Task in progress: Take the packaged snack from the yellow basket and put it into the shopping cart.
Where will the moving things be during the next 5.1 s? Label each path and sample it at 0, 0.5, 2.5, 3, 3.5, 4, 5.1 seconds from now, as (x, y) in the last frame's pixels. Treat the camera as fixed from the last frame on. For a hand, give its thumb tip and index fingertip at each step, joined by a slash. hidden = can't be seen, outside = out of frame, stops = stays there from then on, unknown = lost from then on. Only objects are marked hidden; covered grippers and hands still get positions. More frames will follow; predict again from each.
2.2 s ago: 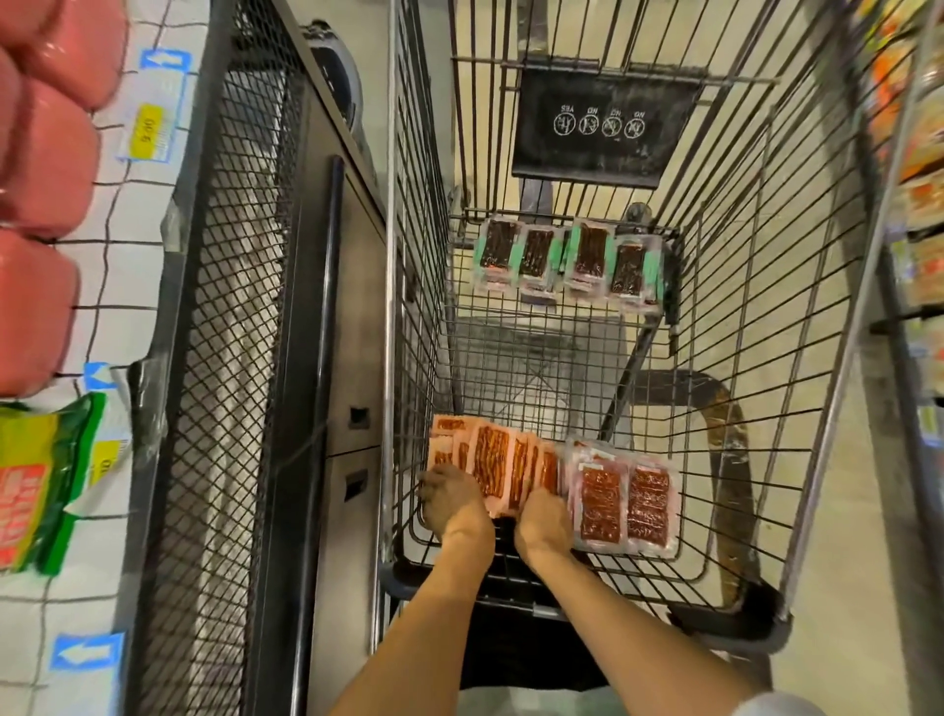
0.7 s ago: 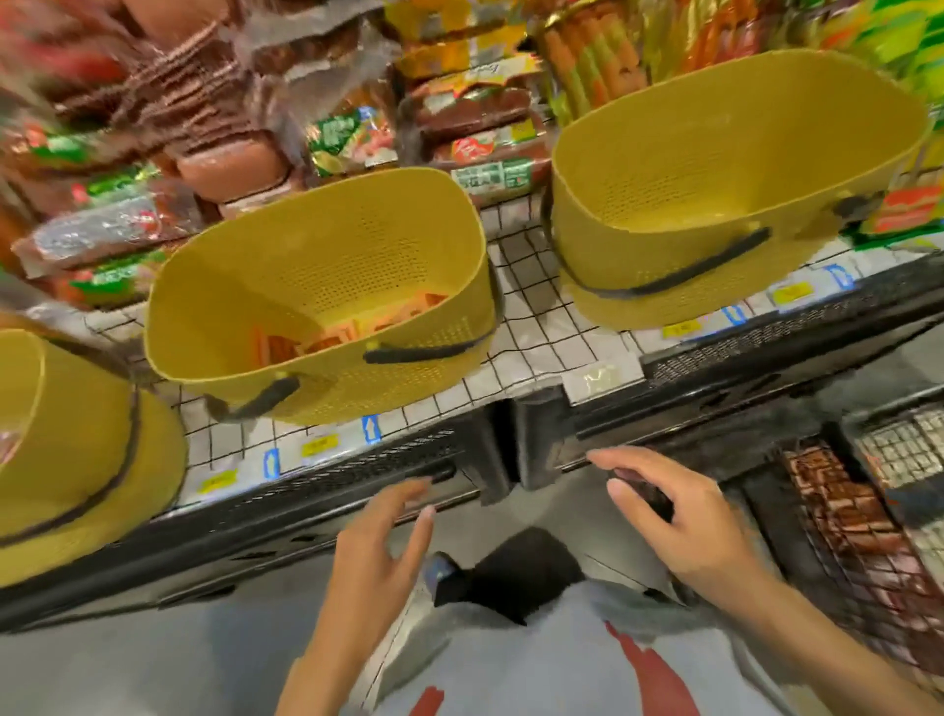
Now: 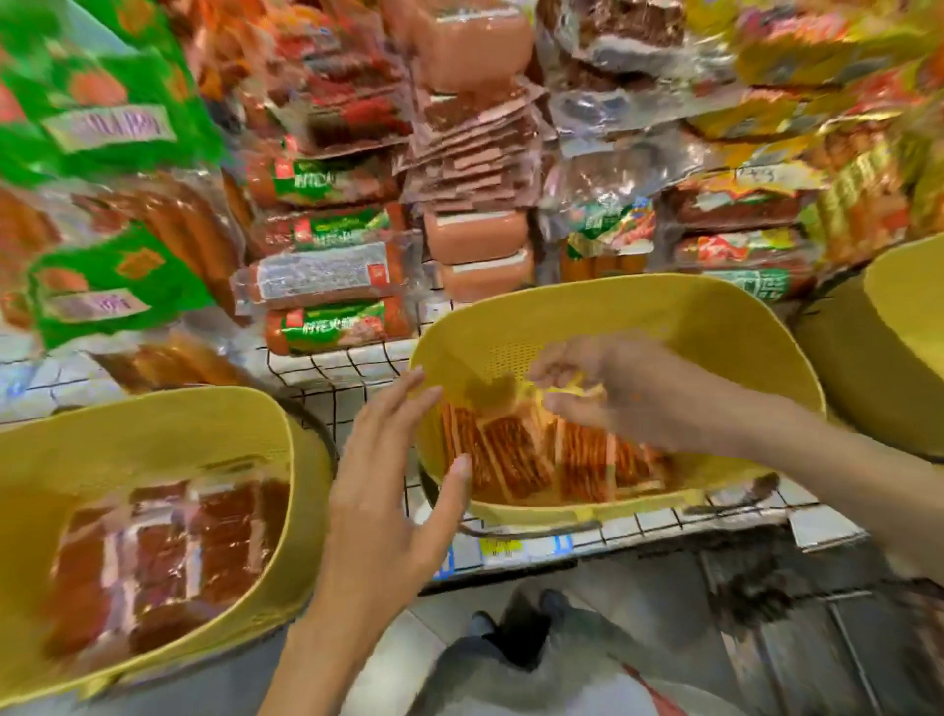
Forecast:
bunch of orange snack packets: (501, 450) (501, 450) (406, 372) (399, 377) (432, 371) (354, 400) (344, 392)
left hand: (462, 453)/(443, 389) (457, 439)/(437, 393) (439, 362)/(433, 337) (430, 371)/(425, 344) (468, 373)/(460, 355) (377, 398)/(372, 372) (364, 393)/(361, 370)
right hand: (536, 396)/(524, 372) (522, 454)/(508, 396) (529, 467)/(528, 413) (514, 450)/(506, 401) (455, 312)/(460, 285) (487, 491)/(479, 399) (436, 456)/(453, 459)

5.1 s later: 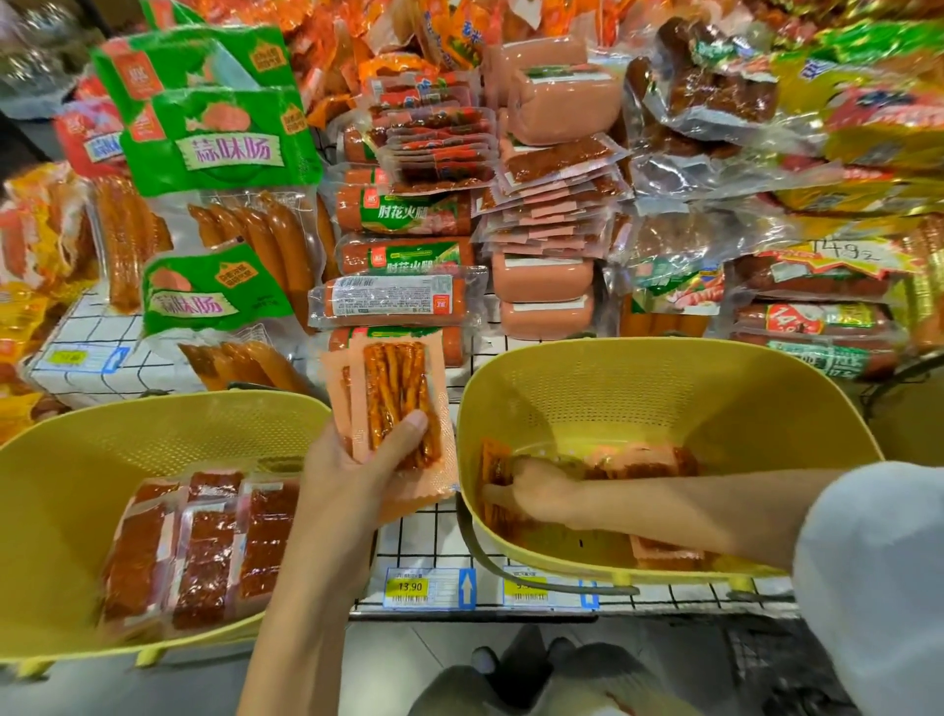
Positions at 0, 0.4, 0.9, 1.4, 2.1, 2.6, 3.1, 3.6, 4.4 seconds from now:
bunch of orange snack packets: (395, 413) (418, 382) (581, 375) (562, 385) (610, 406) (652, 429) (661, 429) (736, 496) outside
left hand: (423, 426)/(421, 400) (443, 389)/(433, 354) (595, 387)/(582, 351) (577, 397)/(561, 363) (640, 418)/(601, 377) (624, 412)/(653, 379) (648, 435)/(660, 385) (639, 467)/(684, 438) outside
right hand: (473, 488)/(489, 493) (574, 403)/(561, 404) (611, 363)/(619, 406) (638, 469)/(637, 427) (618, 349)/(628, 335) (681, 390)/(599, 380) (695, 392)/(610, 386) (887, 566)/(779, 473) outside

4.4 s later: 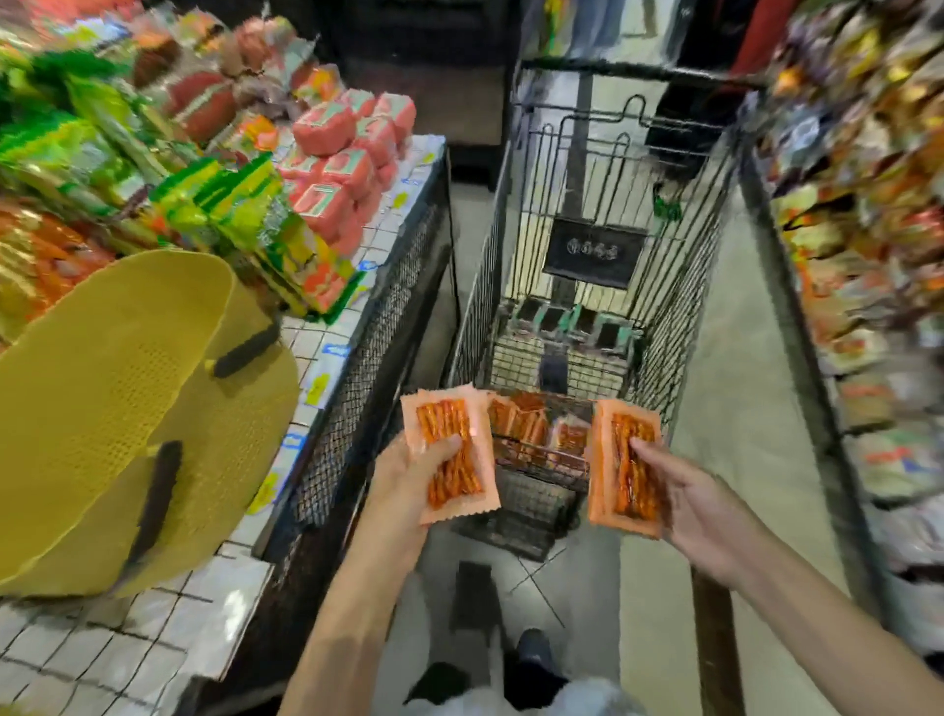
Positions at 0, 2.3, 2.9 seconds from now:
bunch of orange snack packets: (531, 461) (514, 384) (516, 378)
left hand: (457, 445)/(466, 429) (491, 388)/(488, 384) (424, 526)/(418, 508)
right hand: (628, 450)/(598, 447) (530, 415)/(528, 407) (545, 456)/(526, 435)

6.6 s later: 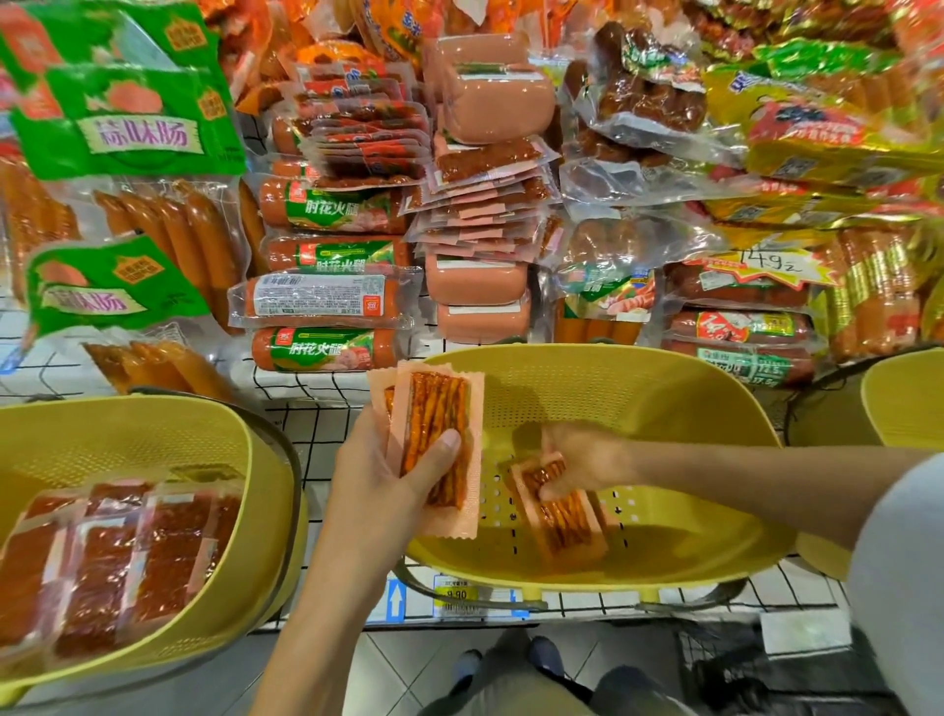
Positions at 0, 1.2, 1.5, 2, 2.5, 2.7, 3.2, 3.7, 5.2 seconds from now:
bunch of orange snack packets: (431, 443) (400, 449) (399, 437) (484, 454) (537, 471) (549, 485) (645, 542) outside outside
left hand: (457, 435)/(440, 403) (445, 468)/(403, 404) (442, 454)/(403, 397) (501, 456)/(509, 408) (578, 507)/(554, 414) (551, 476)/(584, 421) (634, 507)/(629, 439) outside outside
right hand: (540, 486)/(541, 466) (542, 505)/(548, 484) (552, 427)/(537, 437) (566, 443)/(550, 387) (564, 459)/(506, 425) (575, 469)/(509, 426) (717, 590)/(653, 499) outside outside

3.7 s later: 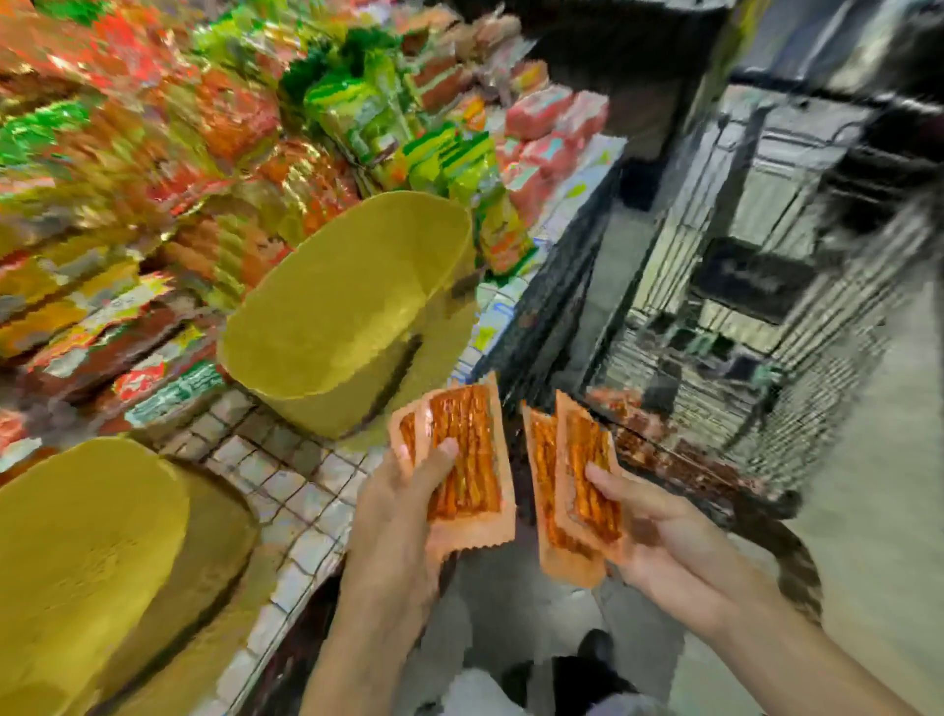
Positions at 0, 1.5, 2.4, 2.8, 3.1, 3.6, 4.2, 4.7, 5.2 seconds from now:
bunch of orange snack packets: (509, 472) (632, 419) (553, 533) stops
left hand: (456, 453)/(465, 428) (615, 415)/(604, 421) (624, 446)/(621, 431) (641, 437)/(623, 440) (643, 439)/(623, 447) (622, 486)/(612, 474) (600, 567)/(585, 560) (571, 673)/(550, 642) outside/(522, 713)
right hand: (603, 507)/(552, 462) (667, 415)/(650, 425) (725, 467)/(722, 476) (714, 475)/(719, 487) (722, 478)/(728, 500) (719, 526)/(719, 536) (679, 627)/(690, 626) outside outside

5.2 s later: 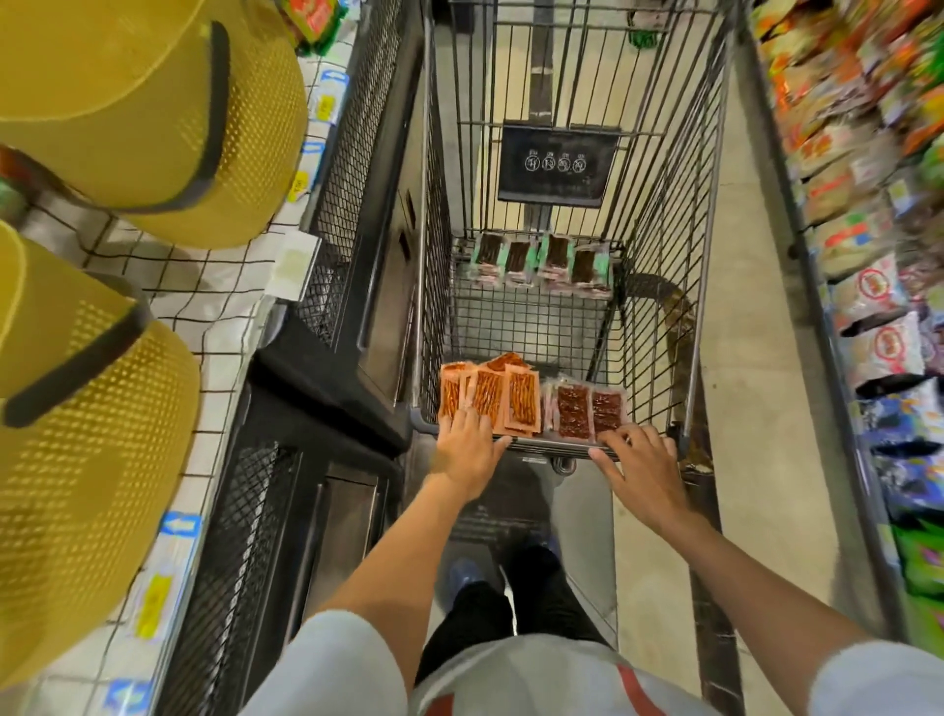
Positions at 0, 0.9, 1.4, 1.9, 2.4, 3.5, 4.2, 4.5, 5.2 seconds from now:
left hand: (507, 432)/(483, 420) (491, 504)/(471, 481) (452, 537)/(432, 511) unknown
right hand: (596, 447)/(599, 436) (586, 530)/(593, 515) (583, 530)/(590, 520) outside unknown

